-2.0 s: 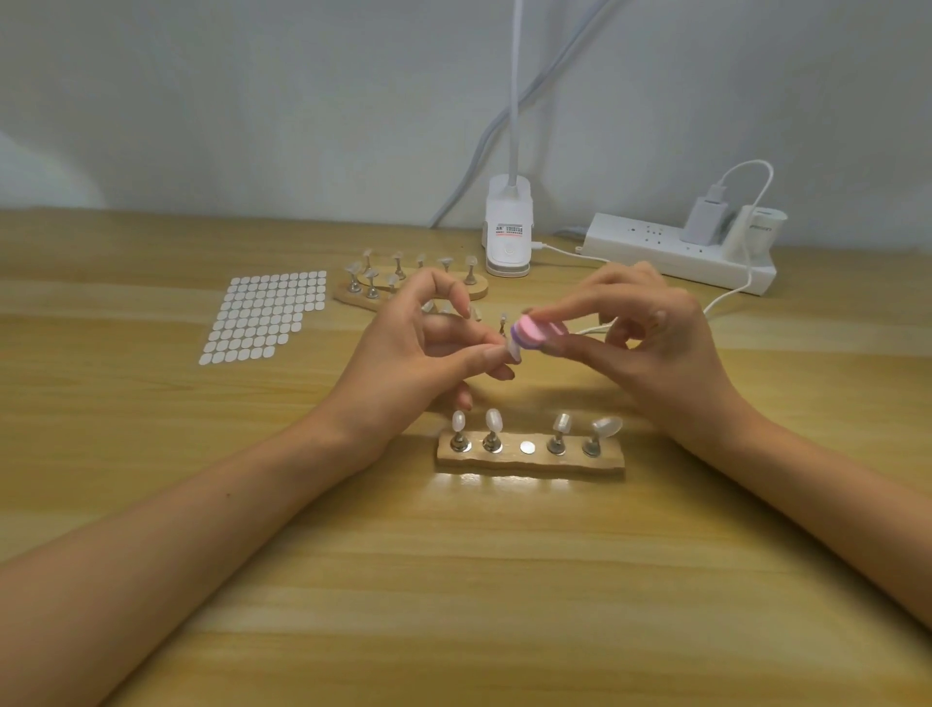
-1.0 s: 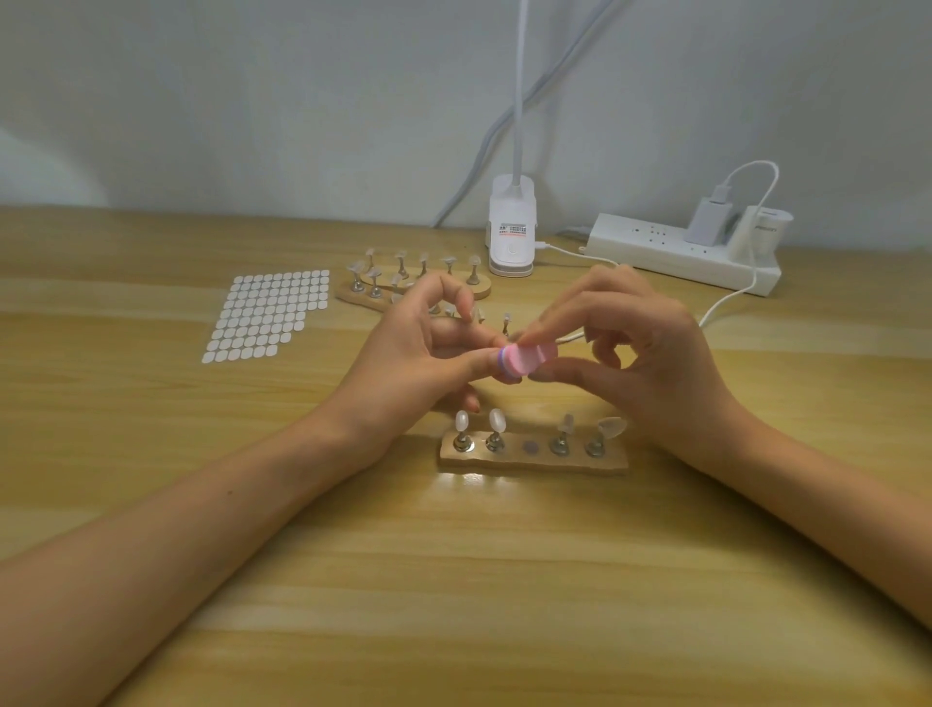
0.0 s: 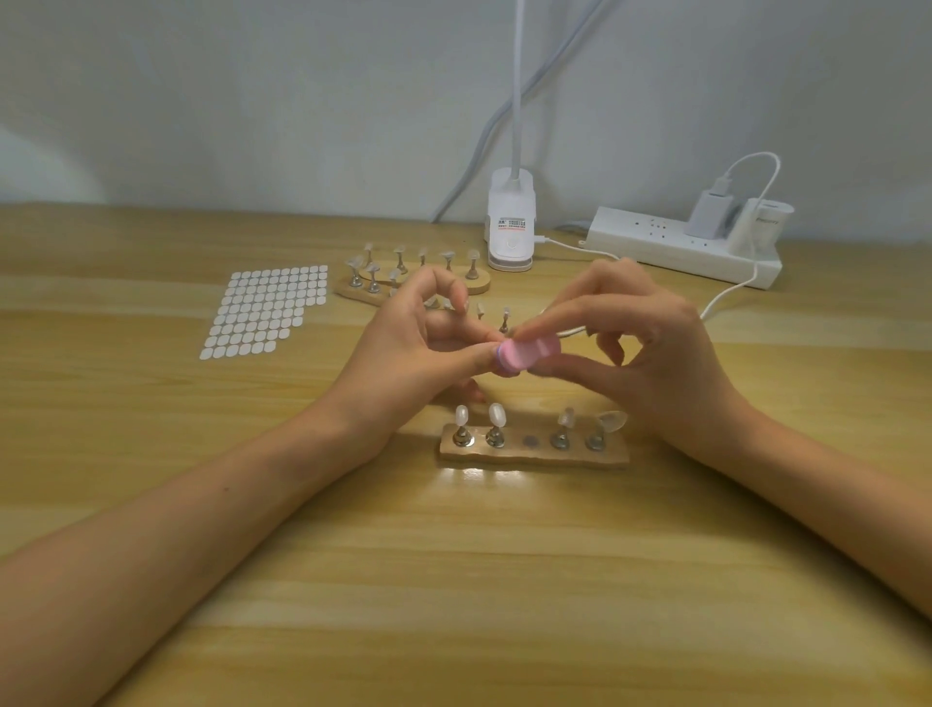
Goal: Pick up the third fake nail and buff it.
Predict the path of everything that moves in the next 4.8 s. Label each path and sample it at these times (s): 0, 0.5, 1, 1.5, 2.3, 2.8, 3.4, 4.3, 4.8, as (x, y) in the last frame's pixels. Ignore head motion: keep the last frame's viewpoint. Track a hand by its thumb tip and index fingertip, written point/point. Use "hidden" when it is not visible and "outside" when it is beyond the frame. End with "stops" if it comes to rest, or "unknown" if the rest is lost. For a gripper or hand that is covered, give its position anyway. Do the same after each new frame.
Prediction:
pink and purple nail buffer: (526, 351) (542, 330) (545, 330) (550, 329) (528, 352) (562, 305) (532, 334) stops
left hand: (521, 353)/(467, 311) (517, 347)/(460, 307) (515, 349)/(461, 310) (509, 346)/(458, 311) (513, 344)/(460, 311) (516, 340)/(472, 304) (525, 362)/(487, 307) (526, 368)/(488, 309) (522, 375)/(490, 313)
right hand: (531, 358)/(522, 327) (542, 343)/(534, 313) (545, 343)/(537, 312) (551, 337)/(543, 304) (535, 353)/(529, 330) (559, 315)/(563, 302) (540, 343)/(527, 317) stops

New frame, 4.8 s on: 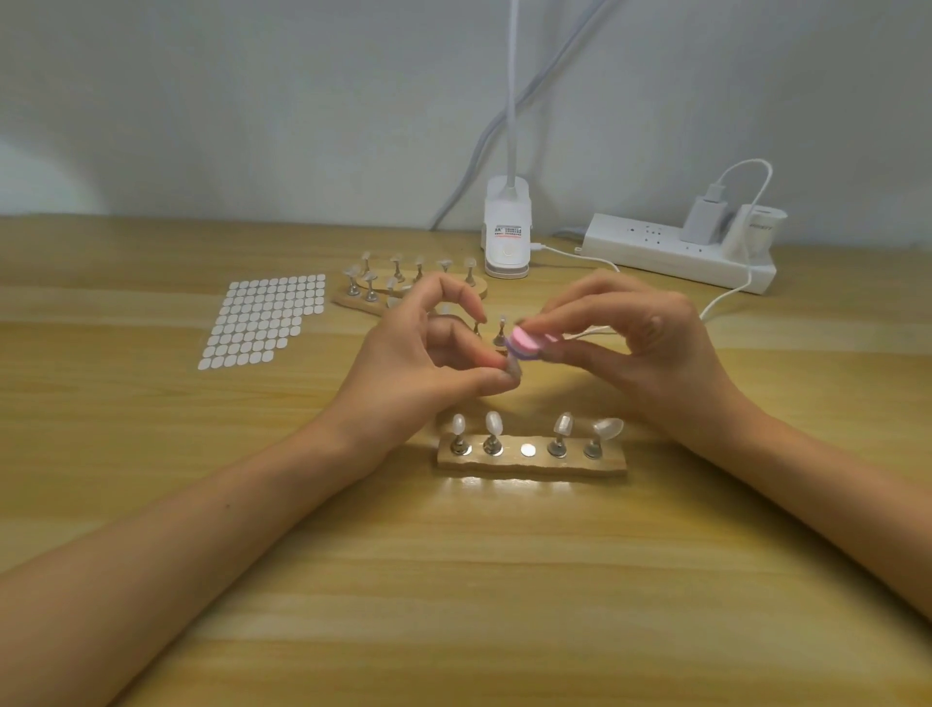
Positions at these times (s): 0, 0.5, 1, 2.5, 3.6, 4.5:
pink and purple nail buffer: (532, 343) (523, 357) (514, 375) (529, 338) stops
right hand: (537, 350)/(525, 321) (530, 362)/(515, 331) (524, 370)/(510, 335) (531, 349)/(520, 318) stops

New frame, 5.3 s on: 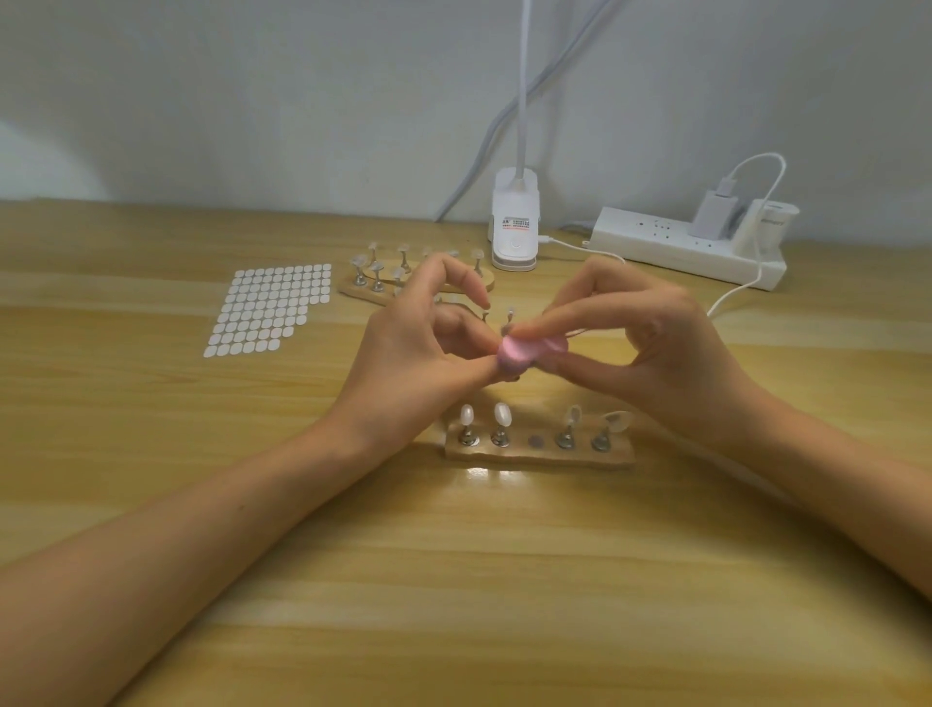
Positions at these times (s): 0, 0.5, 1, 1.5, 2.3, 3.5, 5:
pink and purple nail buffer: (530, 350) (536, 332) (536, 332) (524, 354) (528, 346) (528, 350) (561, 302)
right hand: (535, 348)/(517, 317) (540, 341)/(522, 307) (538, 337)/(519, 309) (528, 354)/(513, 324) (535, 350)/(516, 317) (534, 348)/(518, 321) (555, 311)/(550, 280)

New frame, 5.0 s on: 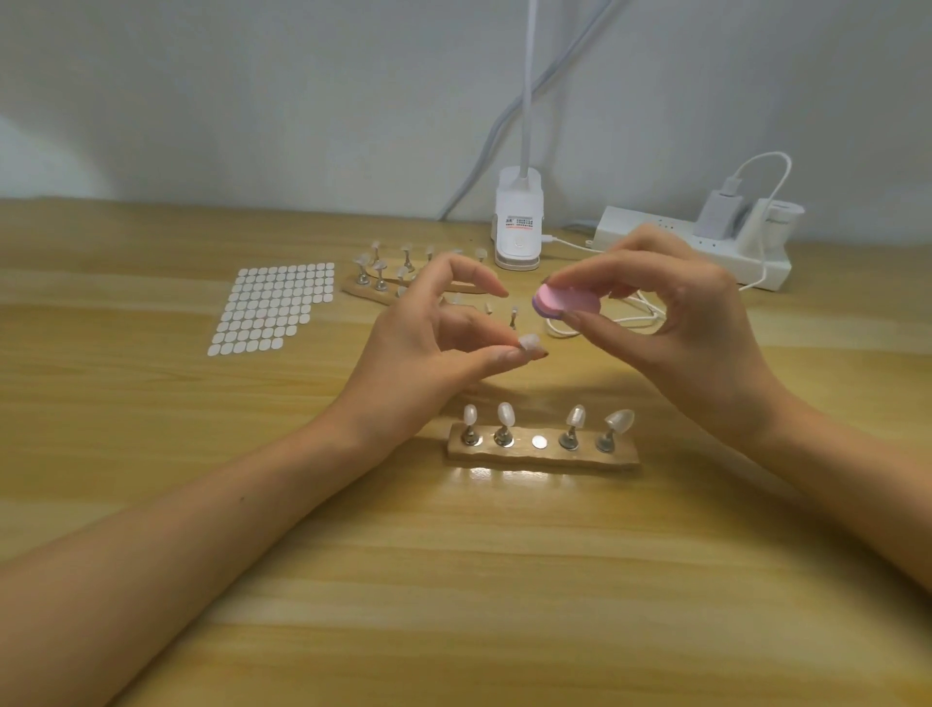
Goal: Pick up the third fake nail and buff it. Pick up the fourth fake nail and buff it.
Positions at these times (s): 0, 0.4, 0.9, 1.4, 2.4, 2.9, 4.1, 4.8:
pink and purple nail buffer: (565, 302) (563, 302) (562, 316) (567, 314) (572, 323) (575, 322) (587, 296) (547, 341)
fake nail on metal peg: (529, 344) (522, 335) (525, 339) (527, 337) (534, 350) (543, 431) stops
fake nail on metal peg: (574, 427) (574, 427) (574, 427) (574, 427) (574, 427) (574, 427) (488, 327) hidden
left hand: (537, 353)/(505, 296) (523, 344)/(492, 280) (521, 341)/(486, 290) (521, 339)/(484, 292) (537, 359)/(520, 250) (546, 440)/(562, 344) (513, 332)/(485, 241) (521, 353)/(502, 272)
right hand: (559, 311)/(554, 280) (560, 308)/(551, 280) (558, 328)/(547, 293) (561, 324)/(548, 293) (576, 330)/(562, 310) (577, 335)/(563, 309) (589, 302)/(581, 282) (554, 349)/(540, 317)

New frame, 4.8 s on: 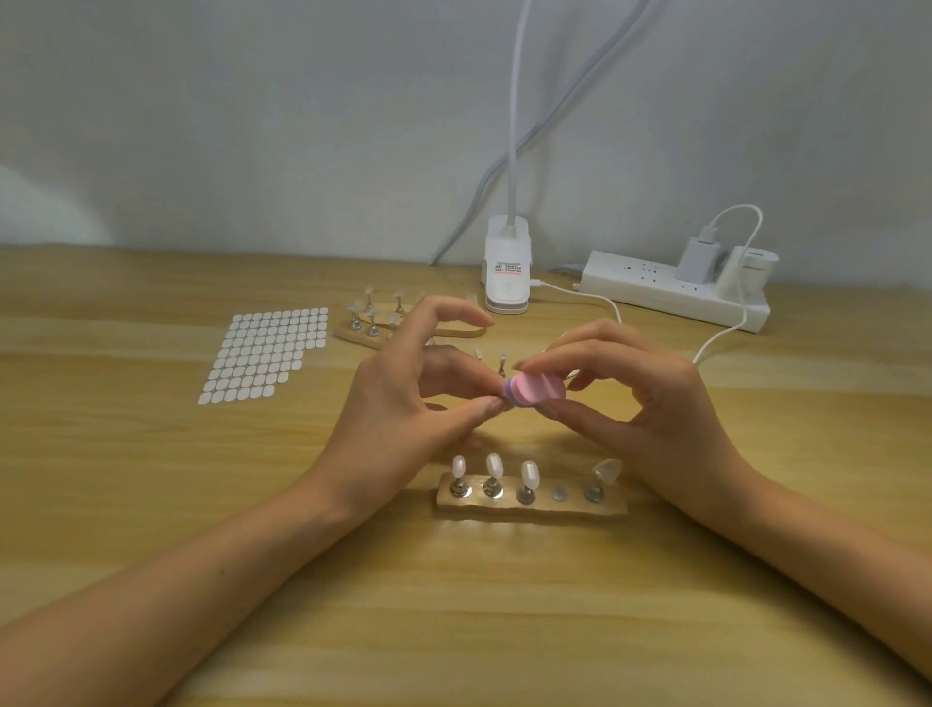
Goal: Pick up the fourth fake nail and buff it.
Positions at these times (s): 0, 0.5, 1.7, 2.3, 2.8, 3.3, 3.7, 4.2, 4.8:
pink and purple nail buffer: (534, 389) (529, 394) (532, 383) (522, 398) (530, 390) (528, 387) (530, 394) (533, 391) (521, 408)
left hand: (509, 402)/(490, 323) (509, 401)/(490, 329) (515, 411)/(485, 340) (510, 409)/(481, 348) (514, 419)/(487, 354) (513, 411)/(490, 345) (513, 412)/(490, 338) (512, 412)/(492, 339) (524, 408)/(490, 346)

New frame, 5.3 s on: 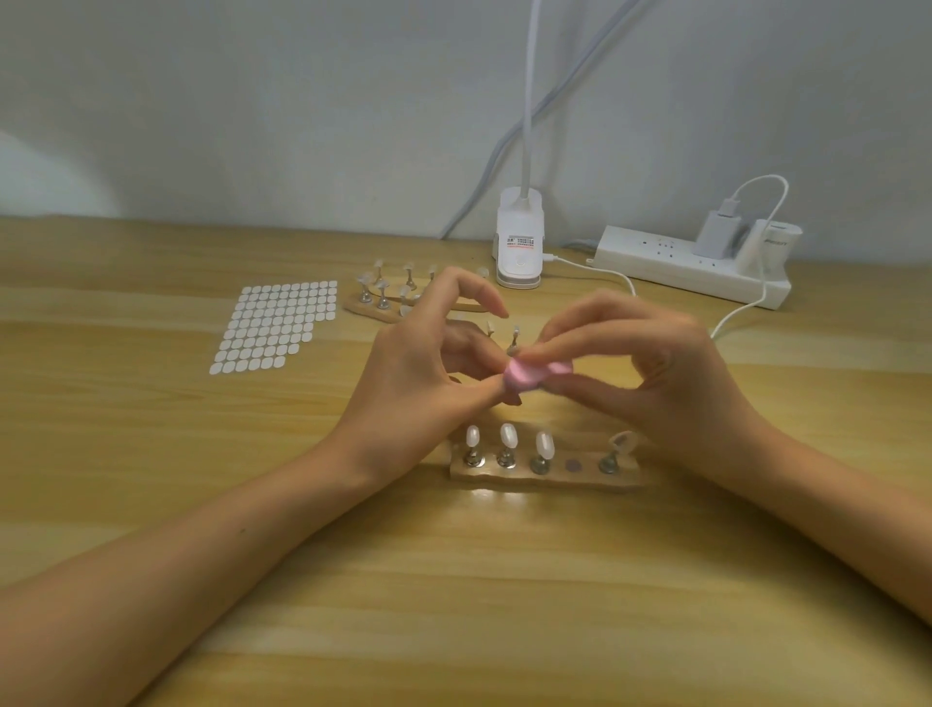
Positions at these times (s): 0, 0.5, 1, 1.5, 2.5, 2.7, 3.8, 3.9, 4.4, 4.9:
pink and purple nail buffer: (534, 373) (549, 354) (550, 355) (548, 358) (531, 383) (554, 354) (546, 364) (547, 358) (566, 337) (565, 337)
right hand: (546, 375)/(527, 344) (551, 367)/(536, 335) (552, 366)/(537, 334) (550, 365)/(535, 334) (538, 382)/(521, 350) (555, 362)/(538, 334) (549, 368)/(529, 338) (551, 366)/(531, 337) (560, 347)/(548, 316) (559, 351)/(547, 317)

